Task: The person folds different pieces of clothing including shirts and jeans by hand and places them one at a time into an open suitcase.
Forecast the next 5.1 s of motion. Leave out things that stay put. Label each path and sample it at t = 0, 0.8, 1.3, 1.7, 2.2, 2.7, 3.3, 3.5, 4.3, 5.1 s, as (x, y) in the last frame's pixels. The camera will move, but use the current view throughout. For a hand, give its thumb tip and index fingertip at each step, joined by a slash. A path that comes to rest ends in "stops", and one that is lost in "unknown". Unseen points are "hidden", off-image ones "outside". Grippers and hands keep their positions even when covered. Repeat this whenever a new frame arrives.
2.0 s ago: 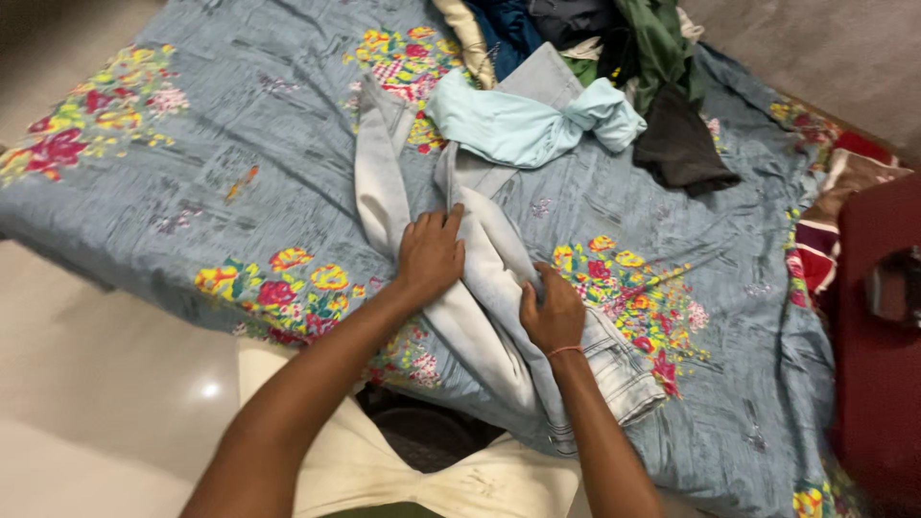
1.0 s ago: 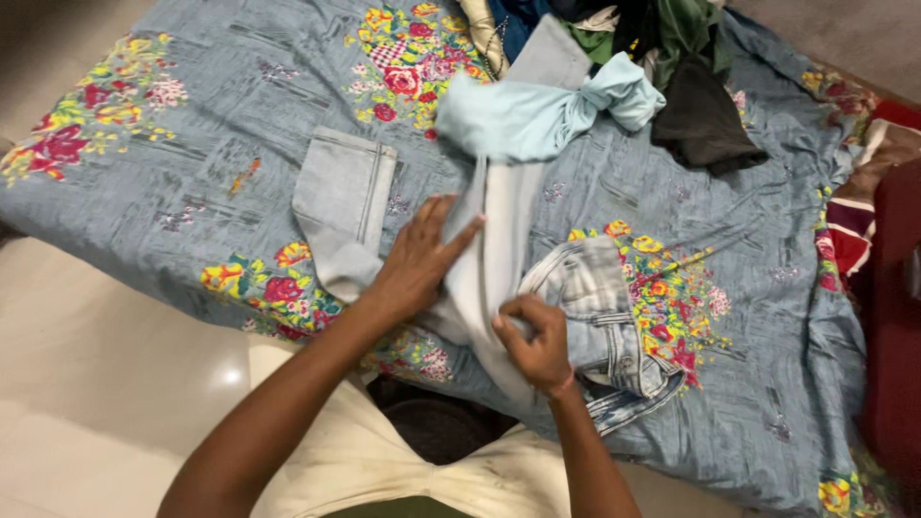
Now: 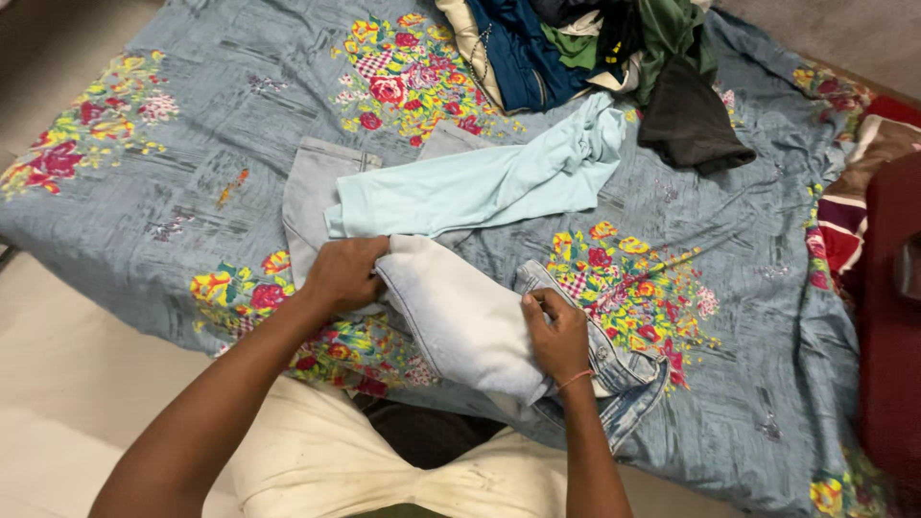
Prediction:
faded light blue jeans: (460, 309) (449, 308) (448, 310) (447, 309) (453, 266) (469, 263) (465, 251) (469, 245) (527, 319) (549, 315)
pale mint blue shirt: (497, 184) (504, 183) (641, 130) stops
left hand: (386, 275)/(387, 252) (382, 294)/(410, 240) (386, 290)/(411, 238) (392, 266)/(390, 217) (378, 210)/(370, 174) (402, 265)/(428, 219) (573, 259)/(571, 215) (570, 234)/(575, 219) (575, 297)/(585, 277) (365, 231)/(362, 199)
right hand: (527, 298)/(529, 303) (484, 234)/(481, 220) (514, 265)/(525, 239) (563, 365)/(606, 330) (607, 318)/(639, 302) (629, 375)/(682, 357) (639, 337)/(677, 321) (636, 340)/(650, 329) (699, 450)/(763, 463) (463, 350)/(457, 329)

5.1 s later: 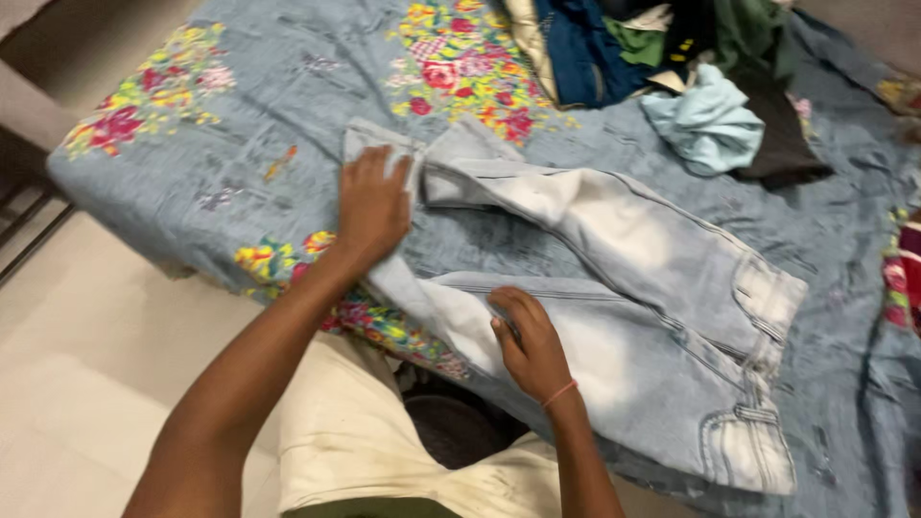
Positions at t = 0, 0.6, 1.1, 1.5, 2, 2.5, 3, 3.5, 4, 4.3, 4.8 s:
faded light blue jeans: (590, 295) (525, 241) (568, 272) (536, 268) (525, 241) (527, 239) (517, 242) (516, 241) (528, 252) (507, 247) (491, 268)
left hand: (407, 195)/(406, 162) (304, 181)/(262, 148) (342, 221)/(330, 184) (432, 194)/(451, 175) (376, 183)/(369, 167) (382, 149)/(354, 130) (336, 153)/(296, 137) (308, 104)/(283, 92) (517, 233)/(544, 206) (634, 312)/(662, 304) (743, 370)/(752, 357)
right hand: (497, 323)/(493, 302) (542, 251)/(549, 244) (514, 266)/(517, 255) (549, 234)/(580, 208) (551, 227)/(557, 230) (554, 240)/(550, 223) (538, 237)/(549, 260) (540, 240)/(548, 260) (534, 252)/(538, 253) (646, 357)/(650, 338) (753, 404)/(770, 386)

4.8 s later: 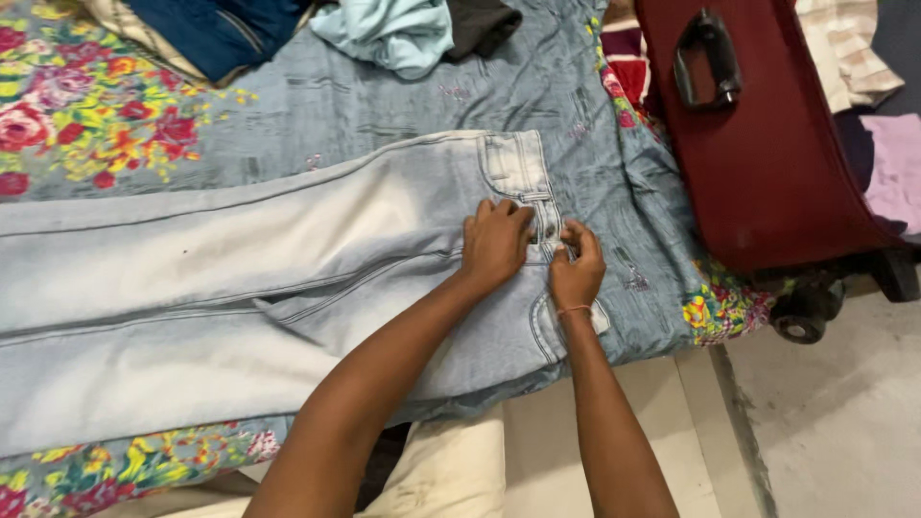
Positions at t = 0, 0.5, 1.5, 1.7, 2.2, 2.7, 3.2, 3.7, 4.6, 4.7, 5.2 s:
faded light blue jeans: (252, 299) (238, 300) (236, 292) (232, 294) (233, 297) (241, 294) stops
left hand: (529, 235)/(530, 217) (526, 230)/(533, 215) (517, 208)/(520, 199) (522, 215)/(522, 209) (522, 230)/(515, 228) (527, 248)/(534, 220) (521, 239)/(527, 217) (524, 235)/(534, 196) (521, 228)/(531, 218) stops
right hand: (559, 249)/(562, 226) (548, 254)/(553, 227) (540, 229)/(536, 216) (540, 239)/(532, 229) (537, 243)/(531, 229) (537, 236)/(536, 217) (545, 226)/(540, 223) (541, 232)/(541, 212) (541, 240)/(543, 222) (545, 241)/(544, 224) (547, 239)/(545, 230)

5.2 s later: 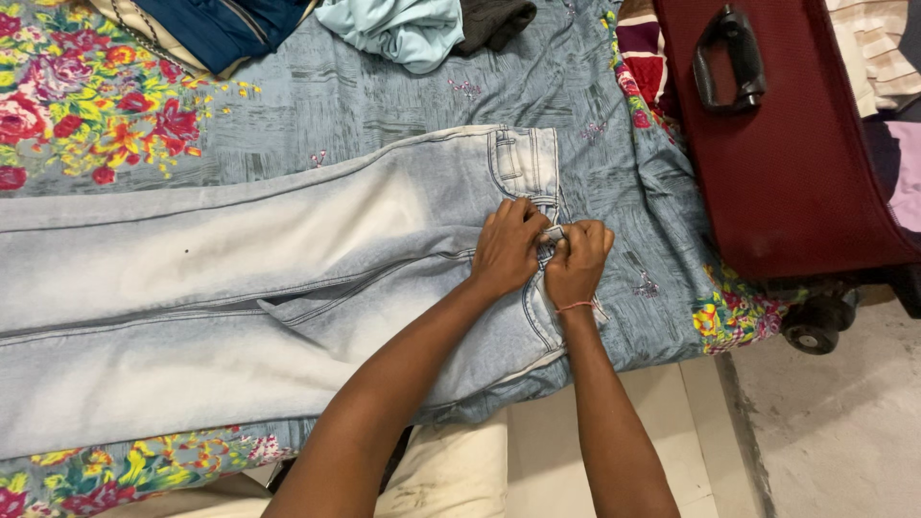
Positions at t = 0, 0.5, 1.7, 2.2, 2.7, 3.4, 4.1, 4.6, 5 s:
left hand: (537, 239)/(545, 228) (547, 247)/(553, 215) (551, 246)/(551, 227) (541, 241)/(541, 231) (540, 241)/(545, 225) (543, 249)/(551, 230) (547, 249)/(540, 230) (523, 223)/(519, 215) (505, 249)/(498, 227)
right hand: (563, 243)/(562, 235) (564, 236)/(569, 226) (565, 229)/(566, 226) (552, 225)/(555, 224) (556, 218)/(557, 231) (560, 224)/(554, 233) (558, 223)/(553, 236) (558, 219)/(564, 221) (579, 217)/(577, 213)

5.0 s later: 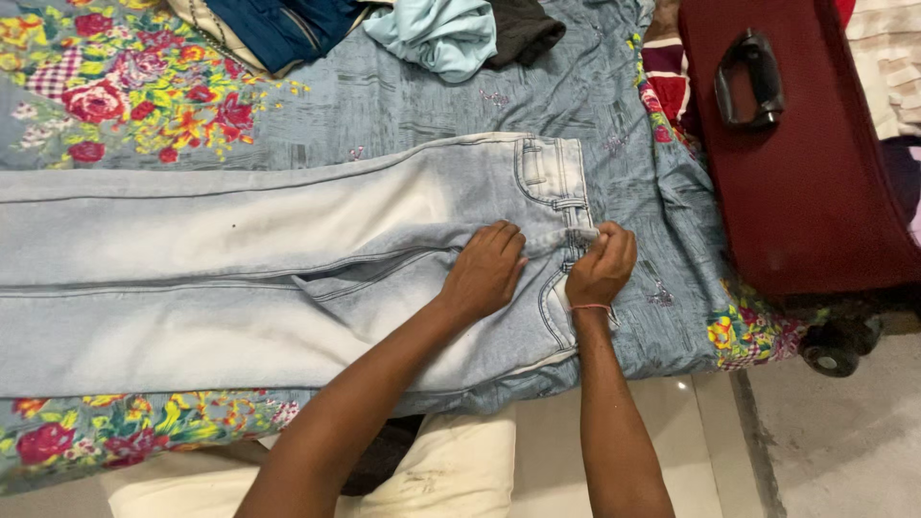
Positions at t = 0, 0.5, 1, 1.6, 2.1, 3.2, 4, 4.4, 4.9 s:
faded light blue jeans: (292, 276) (312, 278) (311, 281) (306, 277) (310, 280) (314, 275) (300, 276) (296, 284) (279, 286)
left hand: (526, 258)/(521, 236) (514, 281)/(524, 265) (500, 269)/(515, 253) (503, 267)/(517, 254) (510, 268)/(512, 258) (518, 269)/(510, 263) (450, 338)/(457, 295) (356, 401)/(361, 359) (330, 370)/(337, 350)
right hand: (602, 231)/(601, 227) (532, 279)/(539, 266) (535, 264)/(542, 268) (529, 265)/(535, 267) (547, 266)/(549, 268) (548, 261)/(552, 264) (524, 286)/(514, 253) (559, 360)/(559, 312) (621, 325)/(620, 316)

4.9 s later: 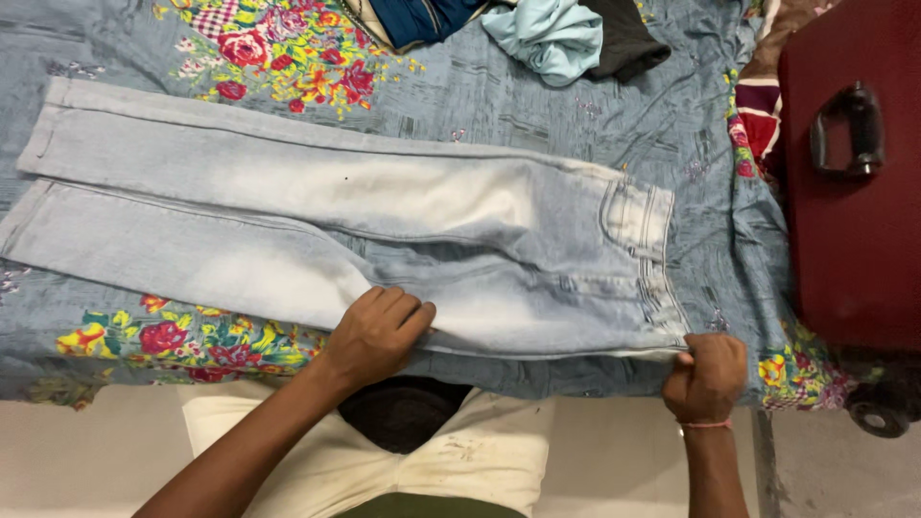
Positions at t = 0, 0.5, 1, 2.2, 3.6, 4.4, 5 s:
faded light blue jeans: (381, 245) (391, 239) (402, 170) (365, 143) (370, 149) (370, 159) (378, 160)
left hand: (417, 327)/(428, 310) (339, 324)/(349, 296) (302, 89)/(317, 62) (71, 131)/(22, 115) (265, 197)/(268, 184) (262, 201)/(265, 194) (401, 234)/(398, 199)
right hand: (682, 348)/(682, 339) (652, 362)/(683, 329) (674, 150)/(695, 134) (316, 204)/(314, 178) (382, 207)/(367, 181) (396, 217)/(391, 212) (483, 233)/(491, 184)

